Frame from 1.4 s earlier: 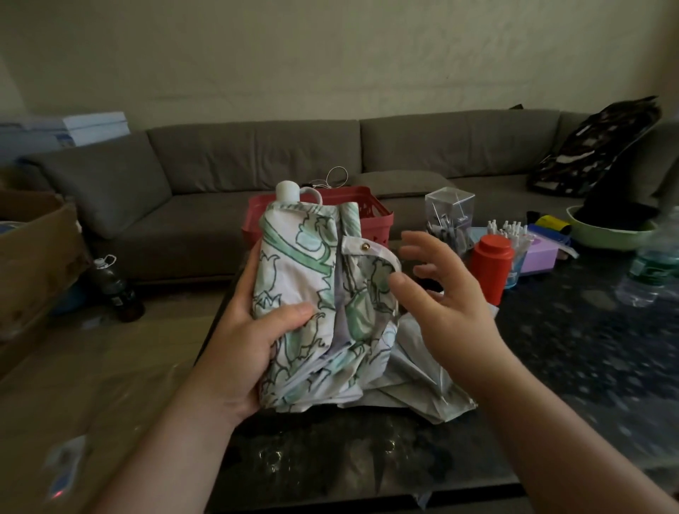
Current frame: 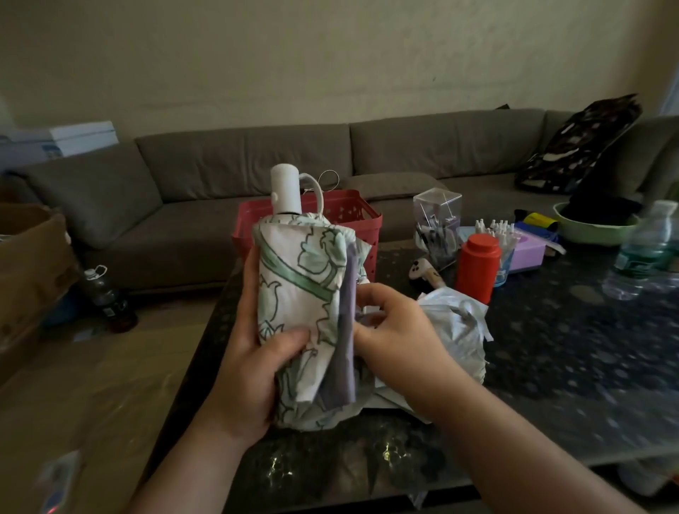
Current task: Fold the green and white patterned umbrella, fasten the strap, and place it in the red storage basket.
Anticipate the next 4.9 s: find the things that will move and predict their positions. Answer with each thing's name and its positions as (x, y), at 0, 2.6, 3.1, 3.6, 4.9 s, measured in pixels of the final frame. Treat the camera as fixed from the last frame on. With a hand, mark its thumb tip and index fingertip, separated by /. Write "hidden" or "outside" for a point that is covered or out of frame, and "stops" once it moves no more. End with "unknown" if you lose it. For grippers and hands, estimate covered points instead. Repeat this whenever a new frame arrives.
green and white patterned umbrella: (310, 313) (330, 291) (319, 338) (307, 342) (316, 366)
left hand: (306, 330)/(274, 246) (396, 339)/(259, 233) unknown

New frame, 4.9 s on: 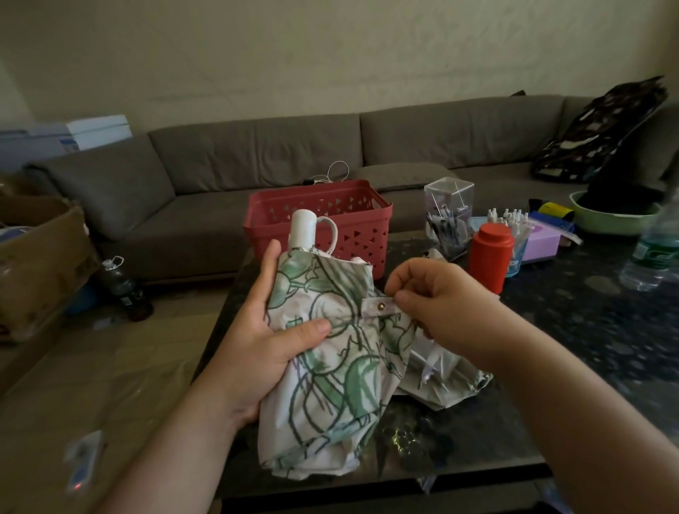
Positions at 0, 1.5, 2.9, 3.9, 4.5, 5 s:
green and white patterned umbrella: (327, 350) (329, 374) (320, 265) (319, 277) (362, 294) (355, 291)
left hand: (331, 332)/(282, 238) (339, 335)/(338, 279) (370, 287)/(322, 226) (336, 276)/(327, 239) (337, 282)/(341, 282) (308, 266)/(324, 328)
right hand: (396, 297)/(386, 301) (355, 294)/(338, 281) (345, 320)/(346, 322) (334, 297)/(344, 289) (383, 281)/(355, 313) (374, 294)/(374, 279)

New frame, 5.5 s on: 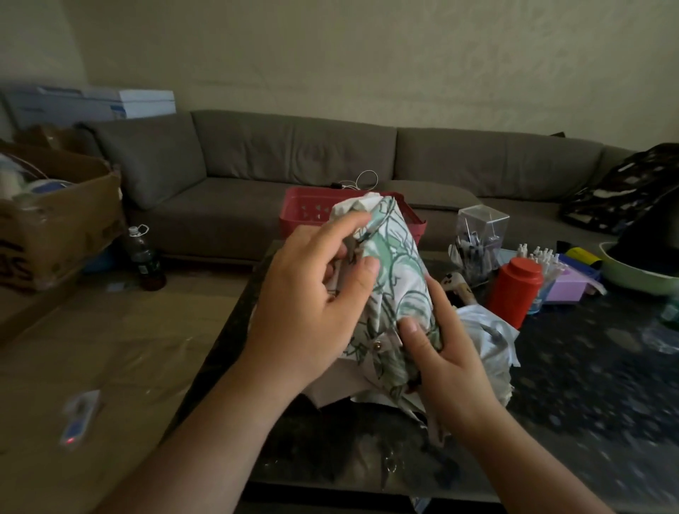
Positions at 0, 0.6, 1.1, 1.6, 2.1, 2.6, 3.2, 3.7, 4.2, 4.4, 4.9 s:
green and white patterned umbrella: (384, 302) (379, 298) (376, 299) (391, 278) (401, 274) (409, 279) (389, 311) (376, 323) (370, 345) (373, 345) (379, 323)
left hand: (366, 258)/(366, 222) (342, 251)/(340, 267) (360, 274)/(369, 258) (386, 299)/(394, 283) (387, 303)/(411, 294) (415, 338)/(419, 337) (362, 244)/(372, 196) (340, 268)/(376, 195) (345, 255)/(359, 258) (353, 254)/(361, 241) (354, 279)/(341, 205)
right hand: (403, 318)/(422, 269) (398, 327)/(415, 276) (395, 329)/(413, 274) (420, 302)/(397, 292) (411, 299)/(387, 295) (435, 297)/(417, 289) (402, 319)/(387, 300) (418, 312)/(368, 317) (410, 323)/(373, 332) (407, 324)/(372, 339) (413, 313)/(391, 315)

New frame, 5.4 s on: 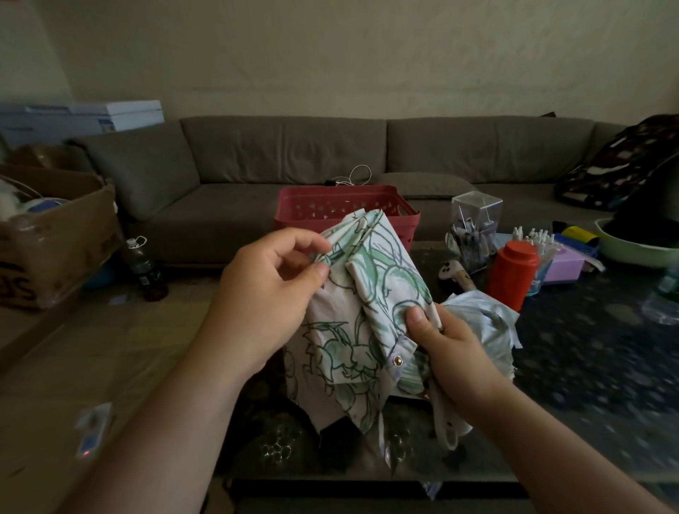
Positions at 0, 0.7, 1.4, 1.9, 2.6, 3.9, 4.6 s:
green and white patterned umbrella: (371, 313) (372, 305) (372, 308) (372, 311) (369, 312) (359, 321) (367, 312)
left hand: (324, 263)/(333, 247) (329, 254)/(327, 240) (336, 256)/(331, 251) (337, 257)/(326, 278) (329, 257)/(319, 264) (309, 262)/(301, 280) (323, 278)/(299, 232)
right hand: (412, 305)/(392, 309) (414, 304)/(391, 302) (411, 307)/(388, 305) (409, 307)/(392, 301) (409, 306)/(391, 299) (394, 322)/(380, 310) (398, 310)/(387, 319)

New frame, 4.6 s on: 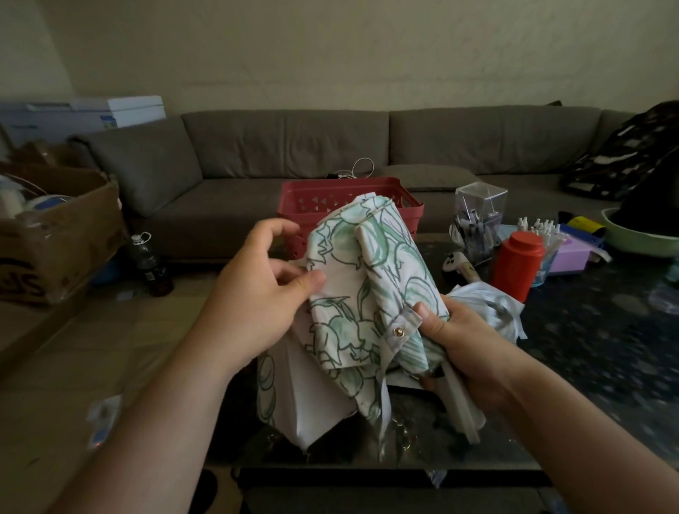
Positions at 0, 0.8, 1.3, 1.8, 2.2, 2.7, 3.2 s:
green and white patterned umbrella: (371, 302) (382, 270) (374, 270) (408, 294) (393, 319) (386, 315) (390, 309)
left hand: (327, 269)/(303, 223) (386, 297)/(385, 268) (387, 307)/(386, 256) (397, 296)/(392, 290) (365, 270)/(359, 236) (419, 301)/(359, 262) (363, 265)/(357, 263)
right hand: (403, 300)/(391, 309) (400, 291)/(397, 267) (398, 293)/(377, 278) (409, 293)/(403, 277) (427, 288)/(389, 294) (393, 302)/(377, 298) (400, 295)/(393, 285)

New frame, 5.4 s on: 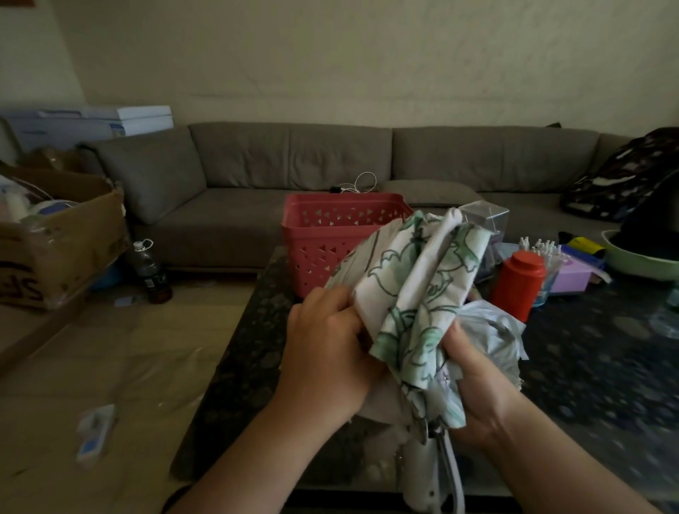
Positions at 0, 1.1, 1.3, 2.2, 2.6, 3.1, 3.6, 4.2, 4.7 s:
green and white patterned umbrella: (416, 323) (404, 330) (401, 327) (403, 324) (394, 330) (383, 337) (384, 340) (386, 337) (376, 348)
left hand: (389, 334)/(382, 328) (335, 290)/(320, 218) (320, 292)/(323, 233) (373, 298)/(361, 319) (384, 307)/(368, 271) (341, 281)/(344, 282) (338, 292)/(339, 261) (368, 289)/(367, 300) (381, 294)/(321, 240)
right hand: (424, 315)/(366, 317) (431, 308)/(396, 311) (443, 321)/(389, 316) (414, 311)/(390, 298) (390, 335)/(394, 303) (387, 326)/(380, 308) (376, 338)/(373, 315) (386, 336)/(379, 307) (418, 296)/(360, 318)

